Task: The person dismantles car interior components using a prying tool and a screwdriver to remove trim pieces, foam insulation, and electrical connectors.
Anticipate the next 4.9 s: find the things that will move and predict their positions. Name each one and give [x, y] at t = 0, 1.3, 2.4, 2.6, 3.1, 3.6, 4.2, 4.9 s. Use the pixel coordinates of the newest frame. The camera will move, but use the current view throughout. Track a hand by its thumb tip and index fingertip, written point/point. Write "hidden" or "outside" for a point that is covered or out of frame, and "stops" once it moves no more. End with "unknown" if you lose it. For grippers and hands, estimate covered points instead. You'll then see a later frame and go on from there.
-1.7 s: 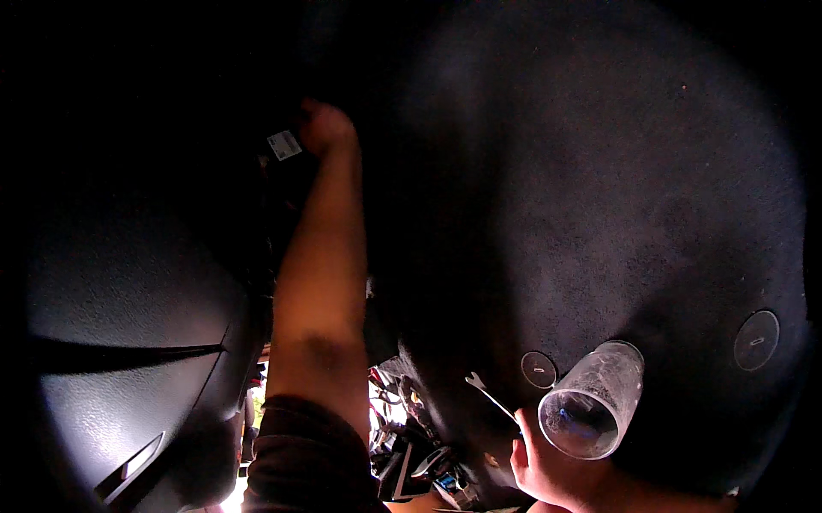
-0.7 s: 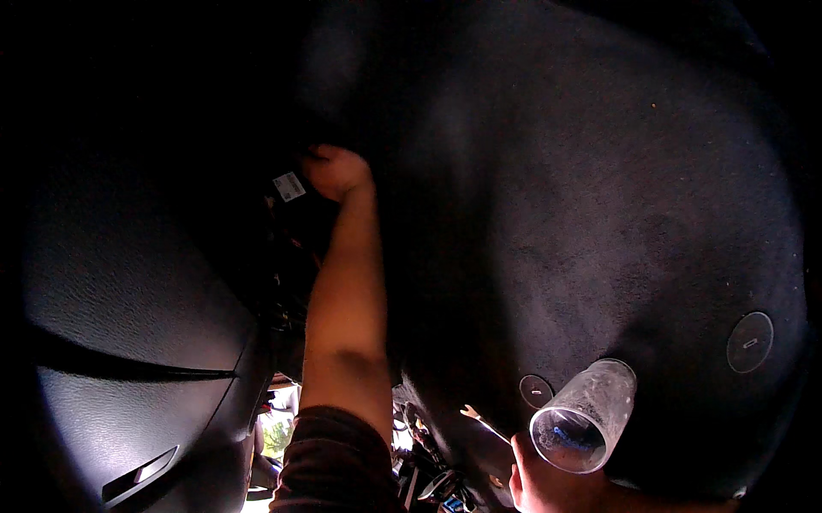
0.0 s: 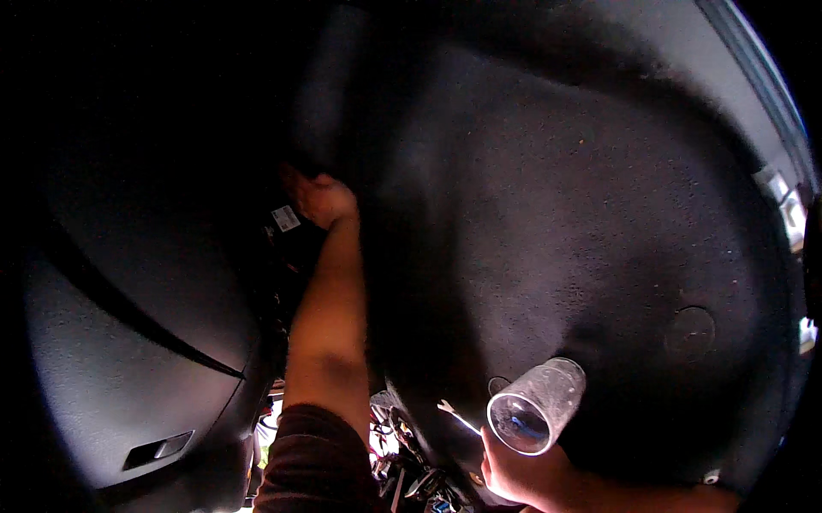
blue-handled forked pry tool: [471, 427] [456, 402] hidden hidden hidden hidden hidden hidden
curved black plastic trim panel: [629, 45] [478, 29] [479, 31] [468, 22] [478, 28] [455, 46] [459, 32] [461, 37]
left hand: [314, 175]/[282, 162] [437, 68]/[469, 41] [645, 32]/[647, 42] [653, 53]/[652, 61] [660, 55]/[669, 72] [653, 79]/[666, 93] [658, 85]/[675, 105] [632, 98]/[662, 106]
right hand: [486, 459]/[488, 436] [466, 434]/[474, 418] [451, 419]/[451, 406] [443, 419]/[443, 407] [428, 419]/[429, 408] [426, 419]/[428, 408] [431, 423]/[434, 413] [450, 456]/[450, 444]

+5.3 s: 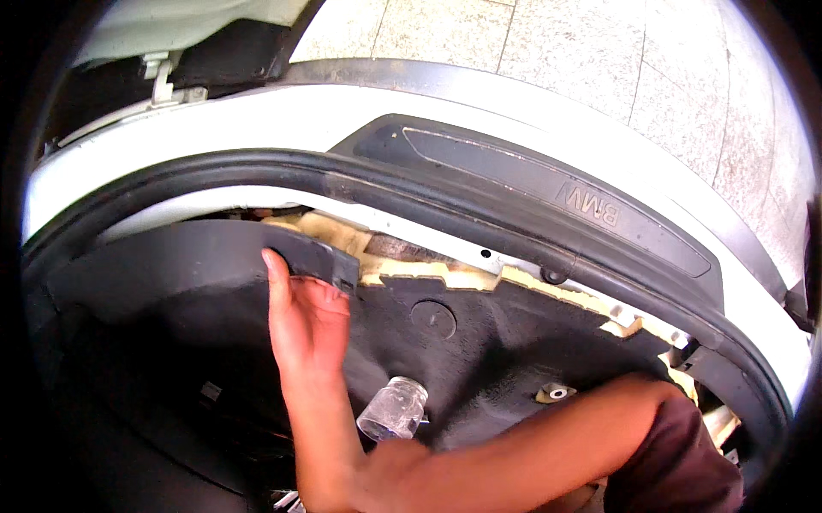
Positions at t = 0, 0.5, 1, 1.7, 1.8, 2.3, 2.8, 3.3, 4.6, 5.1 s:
blue-handled forked pry tool: hidden [278, 251] [277, 312] [302, 428] [300, 415] [306, 314] [307, 287] [334, 300] [309, 292] [307, 292]
curved black plastic trim panel: [199, 256] [186, 271] [182, 293] [206, 334] [208, 343] [235, 331] [214, 315] [247, 309] [221, 298] [218, 290]
left hand: [263, 256]/[295, 239] [271, 270]/[311, 250] [278, 306]/[317, 304] [291, 372]/[327, 342] [292, 402]/[326, 368] [315, 385]/[327, 362] [358, 369]/[363, 348] [149, 327]/[154, 301] [126, 314]/[143, 291] [142, 302]/[153, 280]
right hand: [379, 508]/[375, 497] [319, 286]/[330, 276] [336, 332]/[341, 318] [374, 400]/[384, 401] [370, 410]/[386, 406] [328, 345]/[351, 327] [334, 333]/[345, 317] [365, 308]/[359, 307] [337, 321]/[348, 301] [341, 311]/[332, 290]

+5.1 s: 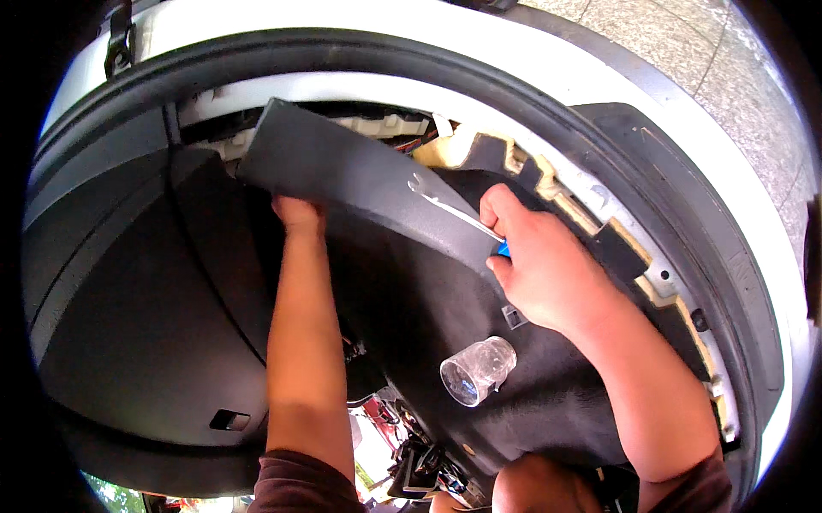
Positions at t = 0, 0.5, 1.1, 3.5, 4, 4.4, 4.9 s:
blue-handled forked pry tool: [473, 222] [458, 286] [487, 329] hidden hidden hidden [620, 222]
curved black plastic trim panel: [366, 180] [371, 231] [390, 306] outside hidden hidden hidden
left hand: [266, 164]/[284, 147] [288, 237]/[287, 229] [377, 339]/[376, 333] outside unknown
right hand: [498, 255]/[498, 231] [503, 290]/[485, 280] [528, 329]/[501, 313] unknown

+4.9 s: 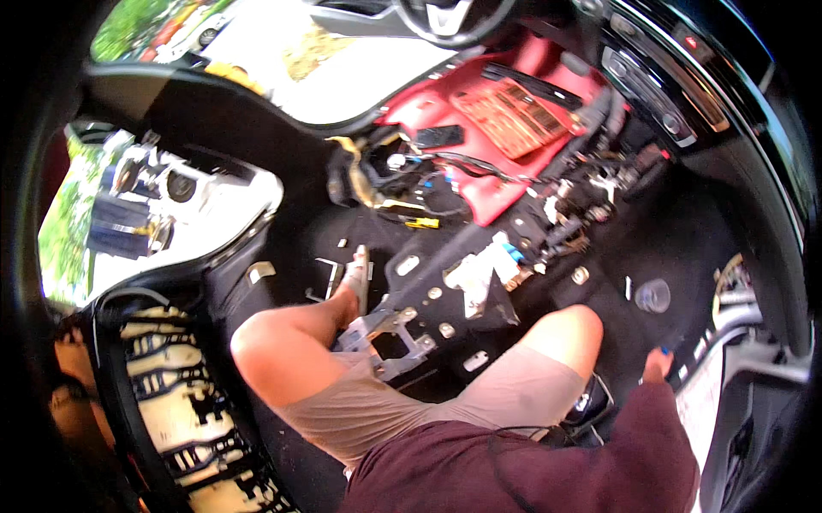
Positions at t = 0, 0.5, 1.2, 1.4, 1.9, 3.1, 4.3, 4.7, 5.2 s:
angled black plastic air duct: hidden [653, 178] [653, 178] [653, 178] [653, 178] [634, 169] [625, 222] [597, 297] [544, 309]
left hand: [125, 411]/[121, 414] [141, 336]/[135, 333] [175, 298]/[169, 271] [416, 310]/[438, 294] [551, 356]/[562, 349] [625, 196]/[609, 184] [629, 250]/[618, 247] [595, 313]/[590, 304] [547, 323]/[542, 312]
right hand: [667, 334]/[675, 334] [659, 358]/[667, 360] [655, 358]/[665, 361] [651, 353]/[661, 355] stops

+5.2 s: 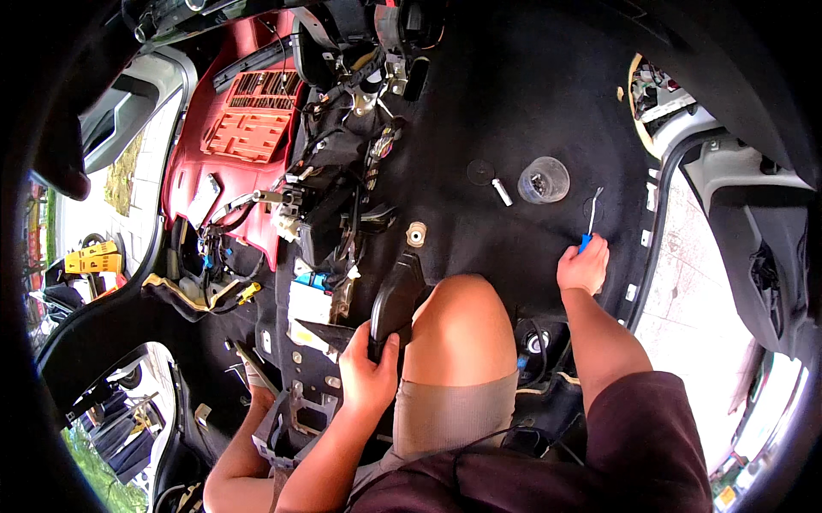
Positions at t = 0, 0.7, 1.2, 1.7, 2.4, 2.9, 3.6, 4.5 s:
angled black plastic air duct: [396, 303] [422, 309] [429, 252] [471, 175] [471, 175] [471, 175] [471, 175] [489, 165]
angled black plastic air duct: [315, 54] [315, 54] [315, 54] [315, 54] hidden hidden [463, 157] [454, 152]
left hand: [393, 336]/[382, 324] [413, 338]/[403, 315] [421, 246]/[419, 231] [381, 225]/[378, 197] [304, 91]/[298, 80] [255, 97]/[252, 78] [464, 173]/[448, 157] [474, 188]/[459, 165]

